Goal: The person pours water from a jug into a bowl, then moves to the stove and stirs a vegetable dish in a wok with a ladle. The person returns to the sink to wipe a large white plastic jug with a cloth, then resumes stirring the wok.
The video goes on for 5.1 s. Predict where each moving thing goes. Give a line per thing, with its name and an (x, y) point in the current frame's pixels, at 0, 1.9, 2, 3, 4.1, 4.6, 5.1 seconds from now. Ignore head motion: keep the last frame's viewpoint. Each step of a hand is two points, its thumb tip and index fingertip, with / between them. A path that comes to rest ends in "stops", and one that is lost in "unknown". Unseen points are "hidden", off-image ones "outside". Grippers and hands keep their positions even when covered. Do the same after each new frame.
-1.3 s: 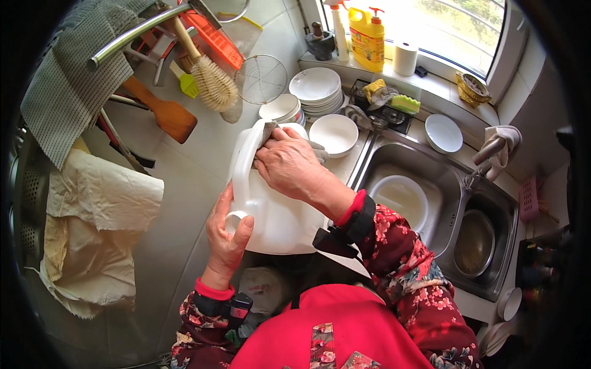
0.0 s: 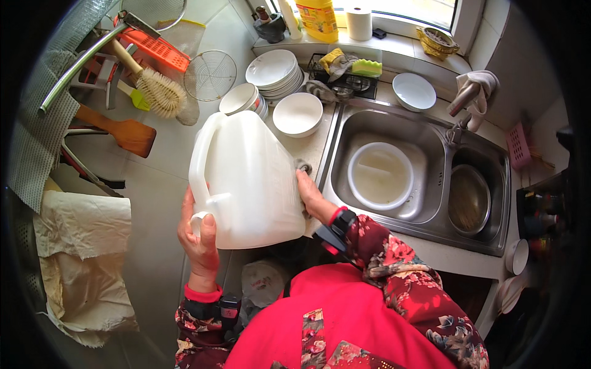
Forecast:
large white plastic jug: (249, 182) (241, 178) (242, 178) (223, 177) (241, 184) (242, 185) (250, 192)
gray dishcloth: (303, 172) (327, 126) (326, 128) (238, 179) (261, 120) (272, 204) (319, 202)
left hand: (209, 215)/(196, 182) (208, 228)/(193, 195) (209, 227)/(193, 195) (220, 218)/(200, 185) (211, 213)/(197, 183) (201, 215)/(191, 186) (209, 205)/(199, 177)
right hand: (296, 168)/(290, 172) (318, 142)/(320, 132) (317, 147)/(318, 138) (249, 208)/(239, 189) (257, 138)/(255, 117) (266, 230)/(270, 194) (315, 188)/(313, 193)

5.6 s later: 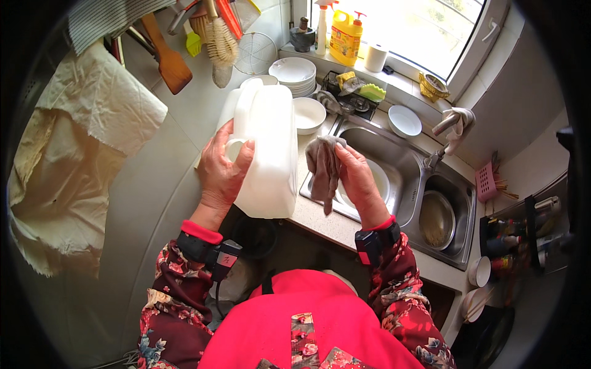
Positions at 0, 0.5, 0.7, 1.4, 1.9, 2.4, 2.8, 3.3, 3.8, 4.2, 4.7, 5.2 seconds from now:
large white plastic jug: (264, 146) (252, 162) (252, 152) (252, 143) (256, 143) (259, 148) (256, 145) (255, 146) (254, 139) (265, 141) (258, 140) (254, 147)
gray dishcloth: (323, 169) (284, 100) (282, 136) (271, 124) (272, 132) (276, 129) (276, 104) (277, 104) (286, 155) (299, 162) (296, 132) (286, 148)
left hand: (251, 142)/(237, 123) (252, 142)/(236, 122) (254, 143)/(238, 122) (272, 159)/(237, 120) (274, 165)/(241, 125) (270, 162)/(239, 130) (267, 165)/(234, 130) (263, 163)/(232, 132) (257, 169)/(227, 134) stops
right hand: (338, 144)/(324, 141) (313, 81)/(298, 76) (292, 124)/(305, 108) (269, 121)/(267, 105) (272, 136)/(267, 120) (278, 123)/(269, 110) (279, 99)/(275, 90) (282, 105)/(276, 92) (287, 162)/(285, 141) (293, 176)/(295, 162) (287, 138)/(282, 138) (291, 141)/(290, 135)

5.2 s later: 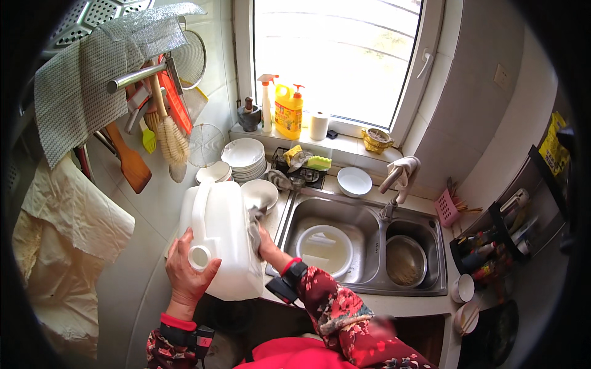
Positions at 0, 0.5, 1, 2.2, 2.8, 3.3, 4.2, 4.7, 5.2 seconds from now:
large white plastic jug: (222, 240) (230, 233) (231, 235) (227, 236) (223, 231) (221, 227) (221, 228) (225, 212) (223, 208)
gray dishcloth: (254, 227) (268, 243) (268, 232) (256, 298) (271, 245) (248, 247) (255, 251) (226, 232) (225, 239)
left hand: (228, 257)/(198, 227) (229, 255)/(200, 227) (229, 256)/(200, 226) (231, 254)/(202, 226) (229, 254)/(199, 227) (231, 257)/(201, 228) (233, 255)/(204, 226) (203, 237)/(187, 214) (199, 234)/(189, 213)
right hand: (257, 221)/(256, 214) (255, 255)/(253, 242) (257, 236)/(258, 228) (255, 269)/(239, 279) (278, 228)/(254, 237) (236, 251)/(233, 228) (238, 252)/(239, 237) (227, 237)/(225, 209) (215, 239)/(211, 206)

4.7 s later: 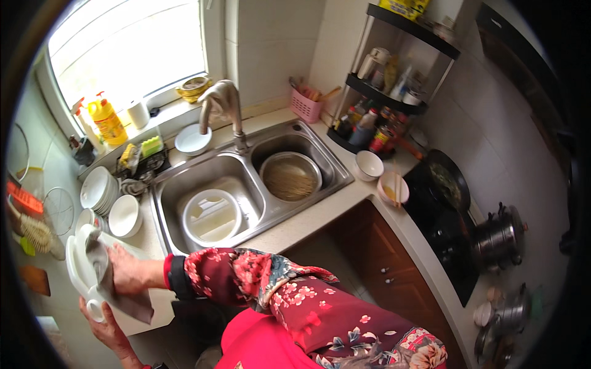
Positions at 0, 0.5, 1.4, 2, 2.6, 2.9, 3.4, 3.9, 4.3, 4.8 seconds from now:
large white plastic jug: (96, 268) (94, 265) (102, 296) (99, 306) (111, 307) (107, 301) (118, 260) (114, 256) stops
gray dishcloth: (111, 281) (110, 289) (140, 278) (140, 315) (102, 307) (96, 290) (73, 264) hidden hidden hidden
left hand: (100, 302)/(82, 293) (97, 302)/(82, 292) (115, 301)/(83, 295) (158, 327)/(125, 310) (114, 312)/(95, 302) (106, 300)/(92, 282) (98, 262)/(94, 248) (123, 299)/(122, 290) (133, 320)/(134, 313) (137, 313)/(138, 306)
right hand: (113, 285)/(96, 264) (104, 296)/(83, 273) (131, 276)/(120, 270) (142, 327)/(129, 324) (95, 289)/(81, 271) (102, 287)/(88, 278) (99, 293)/(92, 289) (94, 291)/(87, 287) (96, 294)/(93, 291) (97, 290)/(96, 286)

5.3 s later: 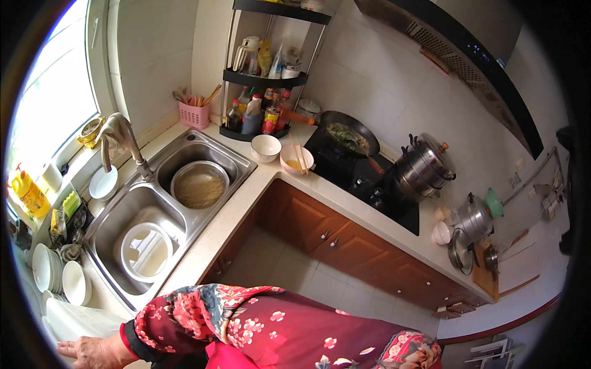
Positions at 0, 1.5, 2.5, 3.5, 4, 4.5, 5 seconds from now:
large white plastic jug: (81, 327) (90, 368) (96, 335) hidden hidden hidden hidden
gray dishcloth: hidden (126, 365) (175, 353) (243, 279) (236, 270) (246, 263) (250, 265)
left hand: (133, 359)/(129, 352) (140, 355)/(120, 355) (165, 355)/(170, 351) (241, 281)/(242, 281) (234, 268)/(234, 269) (243, 262)/(242, 262) (248, 264)/(245, 265)
right hand: (89, 359)/(82, 358) (79, 357)/(75, 355) (179, 294)/(177, 287) (378, 186)/(381, 174) (392, 194)/(393, 180) (388, 190)/(389, 177) (393, 194)/(392, 180)

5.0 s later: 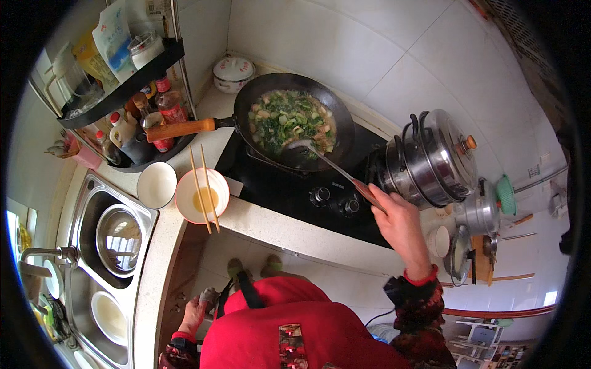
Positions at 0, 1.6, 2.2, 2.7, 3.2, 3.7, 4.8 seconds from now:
metal ladle with wooden handle: (334, 167) (356, 130) (326, 117) (319, 128) (305, 114) (338, 133) (328, 149)
right hand: (376, 208)/(375, 184) (367, 168)/(373, 155) (349, 159)/(346, 146) (336, 156)/(331, 147) (333, 156)/(333, 135) (369, 179)/(368, 158) (357, 183)/(356, 162)

